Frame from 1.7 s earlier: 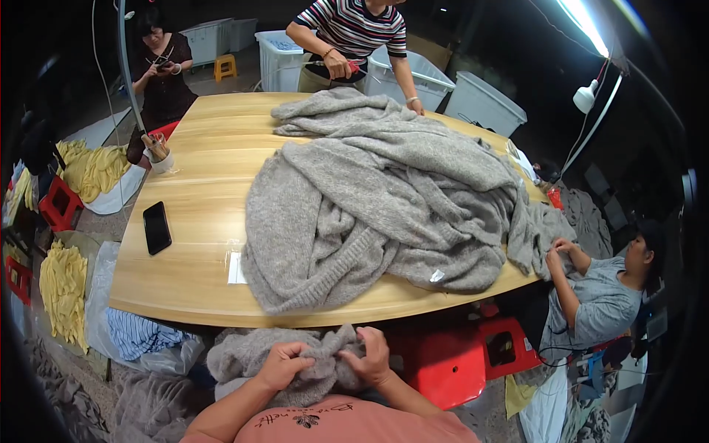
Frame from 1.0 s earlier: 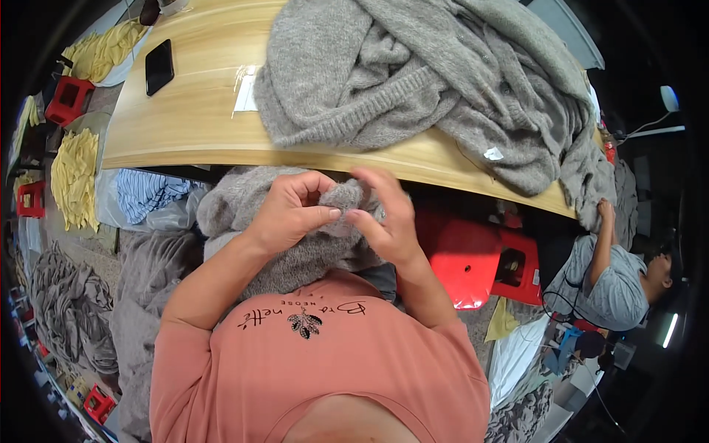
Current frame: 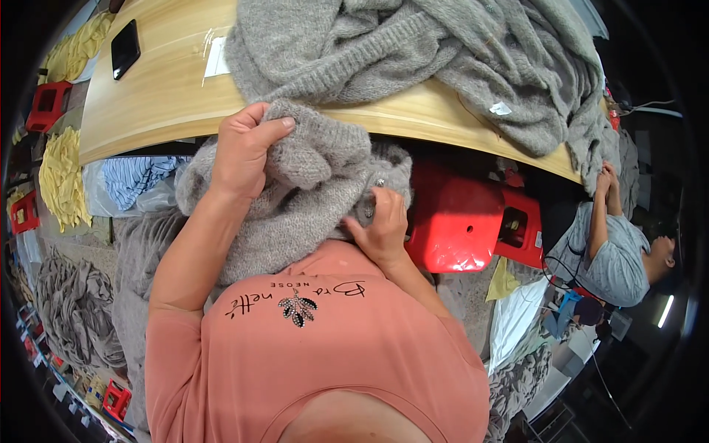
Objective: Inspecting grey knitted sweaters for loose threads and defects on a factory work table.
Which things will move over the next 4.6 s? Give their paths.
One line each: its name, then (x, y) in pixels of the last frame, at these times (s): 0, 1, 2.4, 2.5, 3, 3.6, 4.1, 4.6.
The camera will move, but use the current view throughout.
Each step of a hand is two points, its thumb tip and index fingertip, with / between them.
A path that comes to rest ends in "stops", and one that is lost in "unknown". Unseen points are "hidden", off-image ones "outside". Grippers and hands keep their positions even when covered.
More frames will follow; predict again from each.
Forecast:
grey knitted sweater: (299, 205) (274, 199) (276, 191) (276, 191) (268, 196) (311, 198) (312, 202) (293, 205)
left hand: (290, 123)/(295, 114) (338, 175)/(330, 187) (333, 169)/(334, 162) (340, 171)/(338, 166) (342, 178)/(340, 181) (339, 141)/(339, 146) (317, 114)/(315, 122) (365, 178)/(364, 179)
right hand: (361, 205)/(379, 185) (352, 196)/(346, 187) (405, 150)/(405, 135) (411, 156)/(412, 138) (358, 178)/(357, 176) (393, 181)/(416, 166) (406, 184)/(403, 170) (405, 224)/(397, 198)

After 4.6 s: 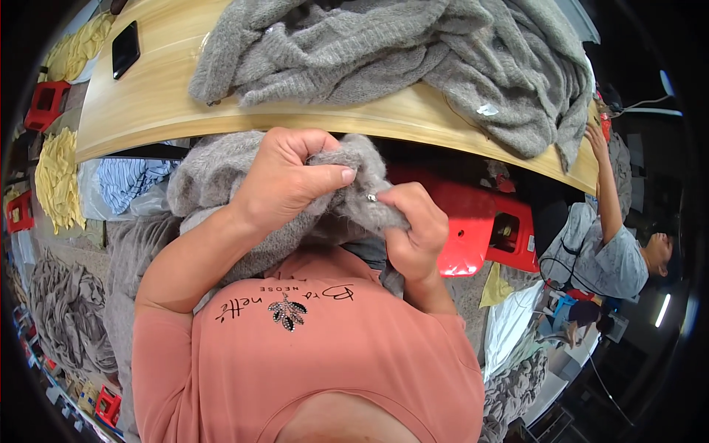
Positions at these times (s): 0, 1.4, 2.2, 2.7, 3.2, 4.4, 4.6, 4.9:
grey knitted sweater: (282, 199) (261, 186) (260, 171) (272, 175) (267, 174) (264, 167) stops
left hand: (352, 172)/(351, 173) (322, 173)/(323, 169) (314, 175)/(315, 167) (309, 197)/(319, 188) (309, 196)/(318, 180) (309, 193)/(320, 185) (304, 189)/(318, 180) (302, 189)/(311, 178)
right hand: (392, 220)/(384, 193) (353, 187)/(334, 164) (340, 196)/(330, 171) (346, 193)/(328, 176) (335, 200)/(332, 180) (353, 200)/(335, 177) (348, 204)/(338, 175) (336, 199)/(330, 169)

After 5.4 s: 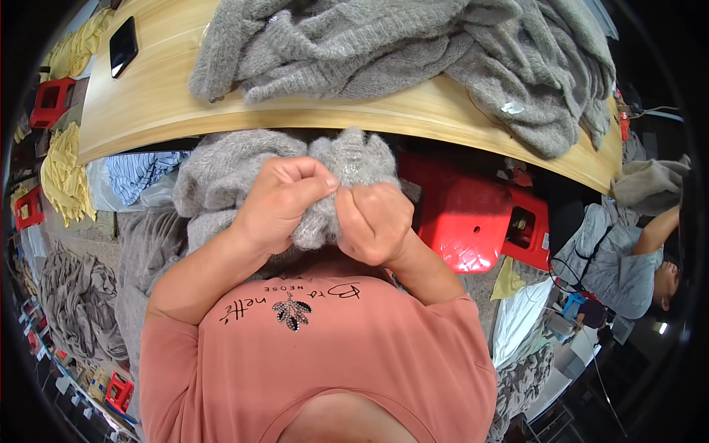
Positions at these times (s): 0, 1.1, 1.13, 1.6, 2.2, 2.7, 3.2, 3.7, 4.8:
grey knitted sweater: (271, 188) (267, 177) (267, 176) (268, 176) (267, 175) (279, 194) (278, 191) (277, 194) (308, 194)
left hand: (334, 179)/(332, 188) (331, 201)/(330, 187) (331, 200)/(331, 188) (326, 198)/(336, 191) (322, 195)/(332, 193) (332, 180)/(337, 173) (344, 196)/(340, 188) (354, 191)/(347, 188) (273, 82)/(281, 80)
right hand: (350, 208)/(344, 196) (354, 217)/(356, 193) (354, 217)/(357, 194) (368, 217)/(356, 192) (358, 226)/(352, 201) (413, 193)/(409, 165) (362, 192)/(366, 186) (362, 183)/(362, 180) (394, 200)/(408, 182)

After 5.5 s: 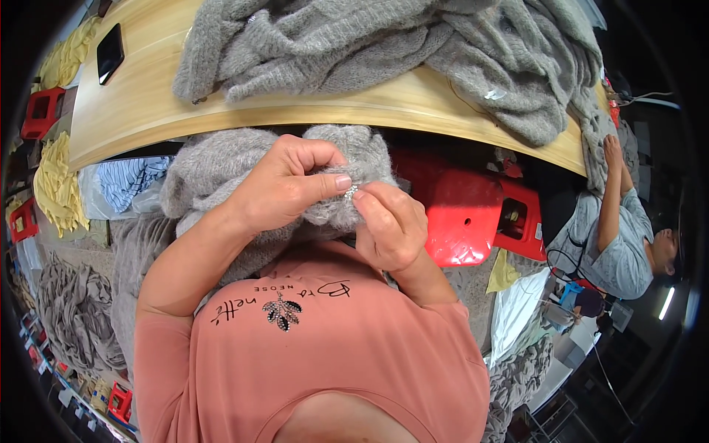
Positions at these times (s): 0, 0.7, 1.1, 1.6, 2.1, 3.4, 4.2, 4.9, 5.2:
grey knitted sweater: (271, 194) (262, 187) (252, 178) (253, 173) (285, 192) (291, 202) (276, 201) stops
left hand: (346, 188)/(345, 188) (321, 195)/(327, 185) (314, 184)/(327, 178) (313, 179)/(323, 169) (285, 165)/(298, 153) (298, 110)/(301, 111) (335, 183)/(337, 177) (337, 177)/(341, 182) (332, 173)/(335, 180)
right hand: (361, 201)/(361, 192) (365, 199)/(345, 179) (359, 198)/(347, 177) (346, 193)/(340, 178) (394, 168)/(391, 143) (411, 185)/(398, 175) (349, 223)/(347, 214) (353, 206)/(344, 197) (345, 205)/(338, 195)

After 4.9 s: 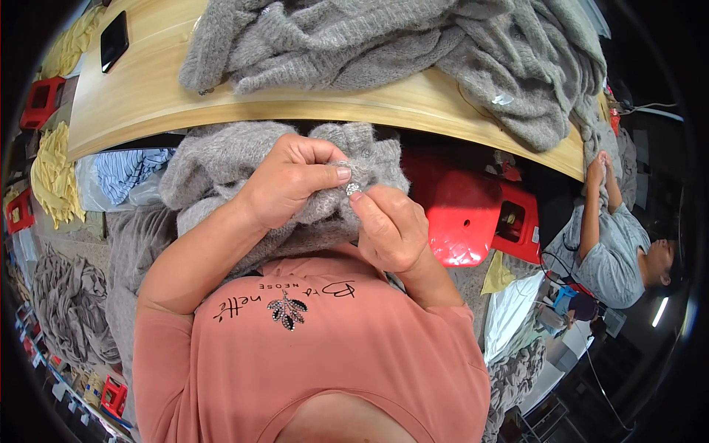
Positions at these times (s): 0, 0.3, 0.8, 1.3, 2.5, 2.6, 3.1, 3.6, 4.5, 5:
grey knitted sweater: (282, 194) (283, 193) (283, 194) (277, 195) (264, 189) (261, 186) (265, 190) (284, 198) (275, 210) (242, 351)
left hand: (349, 174)/(353, 179) (344, 170)/(347, 177) (341, 171)/(342, 178) (326, 179)/(332, 168) (324, 158)/(322, 151) (315, 150)/(313, 145) (314, 158)/(310, 158) (282, 135)/(277, 137) (339, 181)/(329, 167) unknown
right hand: (363, 204)/(356, 195) (355, 203)/(351, 192) (353, 199)/(352, 188) (360, 186)/(348, 163) (354, 185)/(343, 162) (348, 177)/(338, 155) (350, 178)/(338, 160) (314, 140)/(311, 132) (305, 298)/(298, 290) (329, 208)/(322, 201)

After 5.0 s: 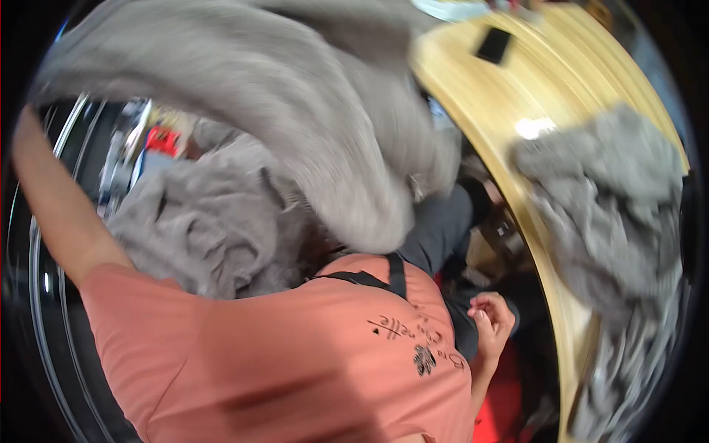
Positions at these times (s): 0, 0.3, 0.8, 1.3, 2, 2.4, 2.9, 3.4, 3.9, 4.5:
grey knitted sweater: (307, 283) (232, 286) (153, 283) (188, 239) hidden hidden hidden hidden hidden hidden
grey knitted sweater: (593, 199) (593, 199) (593, 199) (593, 199) (633, 217) (568, 210) (582, 230) (577, 268) (506, 238) (521, 208)
right hand: (475, 311)/(477, 303) (464, 271)/(468, 266) (464, 272)/(471, 271) (458, 281)/(463, 279) (523, 319)/(530, 319) (537, 272)/(577, 262) (490, 345)/(488, 347) outside/(537, 442) (537, 377)/(541, 374) (508, 311)/(519, 307)

